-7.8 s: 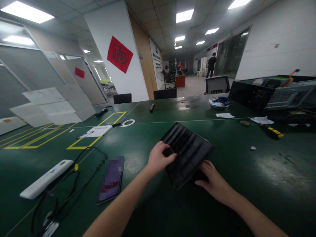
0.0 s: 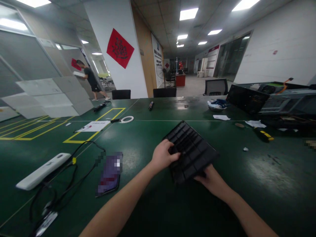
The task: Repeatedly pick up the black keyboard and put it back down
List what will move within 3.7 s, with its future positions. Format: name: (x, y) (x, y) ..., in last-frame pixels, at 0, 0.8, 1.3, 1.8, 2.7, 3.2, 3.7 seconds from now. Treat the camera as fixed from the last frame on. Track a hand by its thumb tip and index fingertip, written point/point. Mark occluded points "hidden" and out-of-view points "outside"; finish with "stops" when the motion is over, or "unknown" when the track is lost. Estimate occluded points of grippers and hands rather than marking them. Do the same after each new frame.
black gridded keyboard: (190, 151) (127, 133) (127, 134) (127, 134) (127, 134) (129, 134) (134, 132)
small black mouse-like device: hidden (193, 171) (228, 164) (265, 179) (205, 165) (198, 169) (198, 169)
left hand: (177, 153)/(173, 147) (135, 137)/(137, 136) (144, 157)/(150, 151) (147, 155)/(150, 150) (139, 137)/(142, 138) (126, 136)/(123, 134) (134, 133)/(130, 135)
right hand: (194, 176)/(191, 163) (194, 177)/(190, 163) (228, 172)/(224, 157) (262, 181)/(268, 167) (205, 169)/(203, 156) (199, 174)/(196, 162) (199, 174)/(196, 162)

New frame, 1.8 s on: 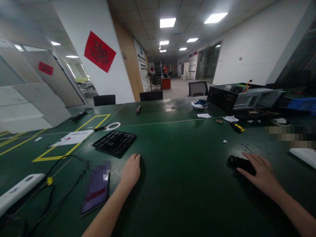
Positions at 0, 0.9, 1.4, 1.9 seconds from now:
black gridded keyboard: (115, 142) (115, 142) (116, 142) (122, 139)
small black mouse-like device: (241, 165) (193, 161) (187, 167) (187, 167)
left hand: (137, 162)/(140, 156) (127, 143)/(131, 144) (113, 145)/(109, 143) (122, 140)/(118, 143)
right hand: (240, 168)/(243, 155) (193, 166)/(191, 154) (189, 172)/(185, 160) (189, 171)/(185, 160)

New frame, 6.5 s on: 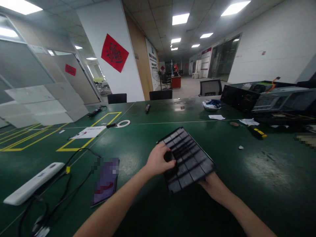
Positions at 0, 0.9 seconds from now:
black gridded keyboard: (186, 159) (125, 136)
left hand: (173, 160)/(170, 152) (143, 163)/(151, 155)

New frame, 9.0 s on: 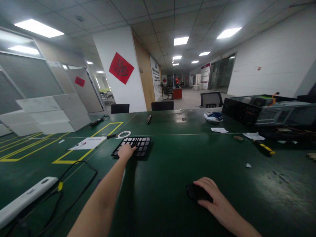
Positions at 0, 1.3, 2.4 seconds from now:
small black mouse-like device: (199, 194) (265, 194) (270, 199)
left hand: (137, 147)/(131, 149) (142, 186)/(151, 177) (127, 147)/(128, 149)
right hand: (202, 201)/(195, 184) (264, 199)/(262, 185) (267, 203)/(270, 184)

